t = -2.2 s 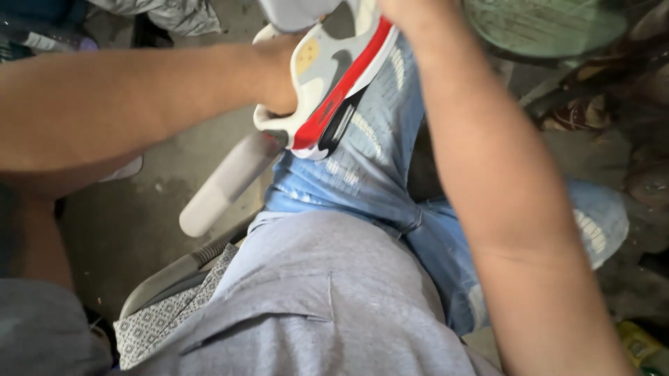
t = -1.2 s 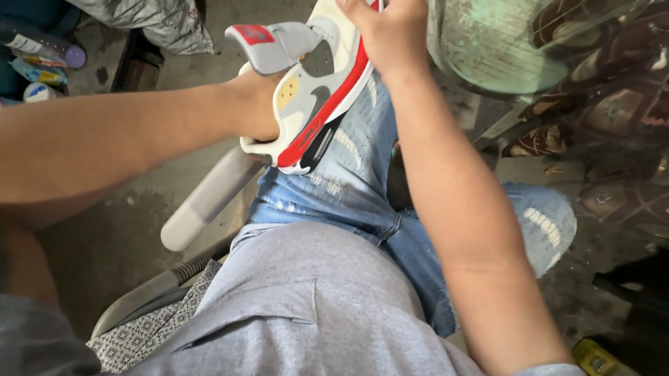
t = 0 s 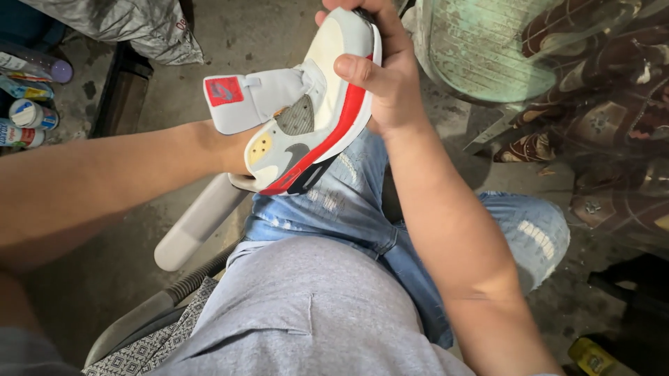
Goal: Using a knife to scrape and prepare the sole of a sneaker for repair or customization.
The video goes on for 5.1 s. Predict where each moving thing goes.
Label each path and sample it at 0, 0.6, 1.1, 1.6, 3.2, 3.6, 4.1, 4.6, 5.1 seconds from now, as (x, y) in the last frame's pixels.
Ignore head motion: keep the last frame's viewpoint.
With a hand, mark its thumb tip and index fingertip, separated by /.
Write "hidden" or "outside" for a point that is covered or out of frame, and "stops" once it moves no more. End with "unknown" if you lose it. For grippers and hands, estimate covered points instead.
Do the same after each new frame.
red and white sneaker with black air-cushion sole: (311, 113) (312, 114) (325, 76) (328, 68) (301, 68) (304, 54) (315, 56) (302, 67) (294, 71)
left hand: (304, 155)/(327, 120) (300, 147)/(323, 123) (290, 119)/(305, 101) (304, 94)/(309, 89) (263, 157)/(270, 127) (261, 153)/(265, 128) (256, 149)/(257, 136) (254, 158)/(260, 131) (251, 165)/(249, 127)
right hand: (343, 66)/(347, 15) (397, 5)/(348, 1) outside outside outside outside (361, 10)/outside outside (332, 3)/outside

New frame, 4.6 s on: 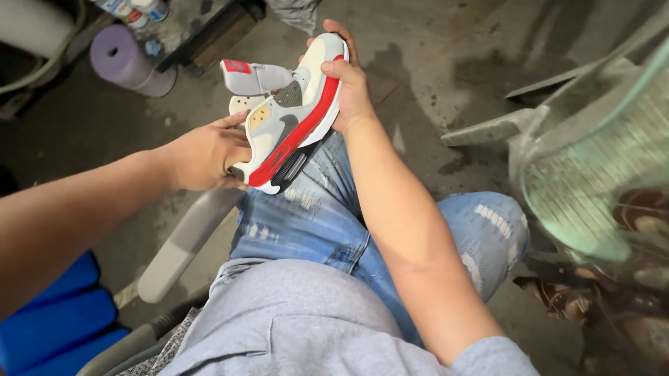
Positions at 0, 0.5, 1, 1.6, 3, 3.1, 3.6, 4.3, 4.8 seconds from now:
red and white sneaker with black air-cushion sole: (293, 117) (287, 118) (288, 115) (289, 115) (292, 113) (292, 113) (291, 111) (295, 109) (322, 119)
left hand: (241, 190)/(251, 166) (238, 196)/(241, 163) (243, 185)/(252, 154) (244, 195)/(249, 161) (247, 197)/(265, 151) (247, 198)/(264, 152) (248, 196)/(269, 150) (243, 184)/(249, 142) (251, 178)/(263, 144)
right hand: (332, 68)/(329, 22) (324, 71)/(320, 33) (325, 60)/(304, 47) (327, 61)/(298, 53) (376, 36)/(320, 18) (375, 37)/(321, 19) (349, 38)/(319, 30) (340, 64)/(340, 41) (366, 82)/(369, 47)

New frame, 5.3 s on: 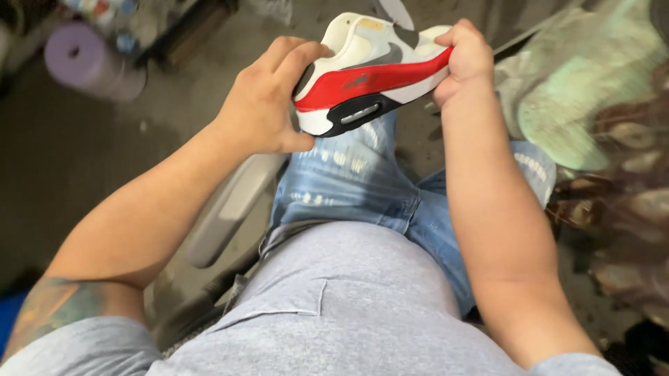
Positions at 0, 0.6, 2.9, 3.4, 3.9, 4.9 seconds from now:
red and white sneaker with black air-cushion sole: (371, 75) (387, 38) outside outside hidden hidden
red and white sneaker with white grooved sole: hidden hidden outside outside (399, 68) (427, 160)
left hand: (309, 132)/(323, 53) (297, 74)/outside outside outside (321, 24)/outside (454, 143)/(528, 100)
right hand: (443, 37)/(452, 18) (507, 27)/(525, 2) unknown

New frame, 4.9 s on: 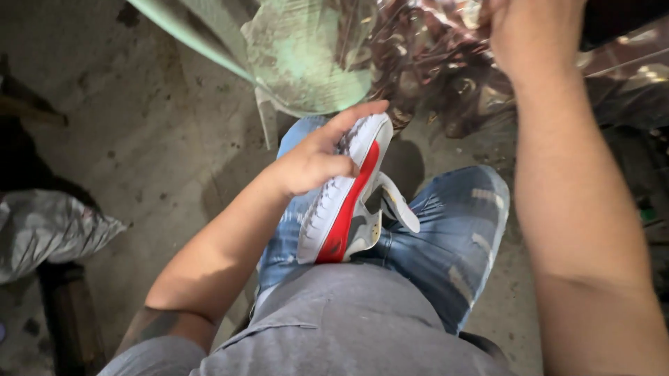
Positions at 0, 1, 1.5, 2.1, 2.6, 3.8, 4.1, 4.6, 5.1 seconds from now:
red and white sneaker with white grooved sole: (345, 198) (346, 181) (343, 177) (335, 172) (335, 171) (337, 168) (341, 171) (348, 174) (329, 141)
small knife with black handle: hidden (406, 170) (407, 170) (410, 166) (410, 168) (412, 167) (421, 172) (423, 180) (449, 144)
left hand: (352, 173)/(380, 104) (359, 164)/(372, 81) (374, 157)/(362, 84) (371, 157)/(356, 80) (367, 160)/(356, 83) (372, 157)/(347, 84) (370, 166)/(362, 91) (374, 178)/(379, 99) (355, 151)/(342, 71)
right hand: (501, 3)/(498, 7) (436, 191)/(410, 164) (446, 196)/(415, 166) (453, 194)/(417, 164) (456, 200)/(417, 166) (462, 198)/(423, 163) (466, 194)/(428, 167) (448, 193)/(433, 177) (476, 184)/(462, 159)

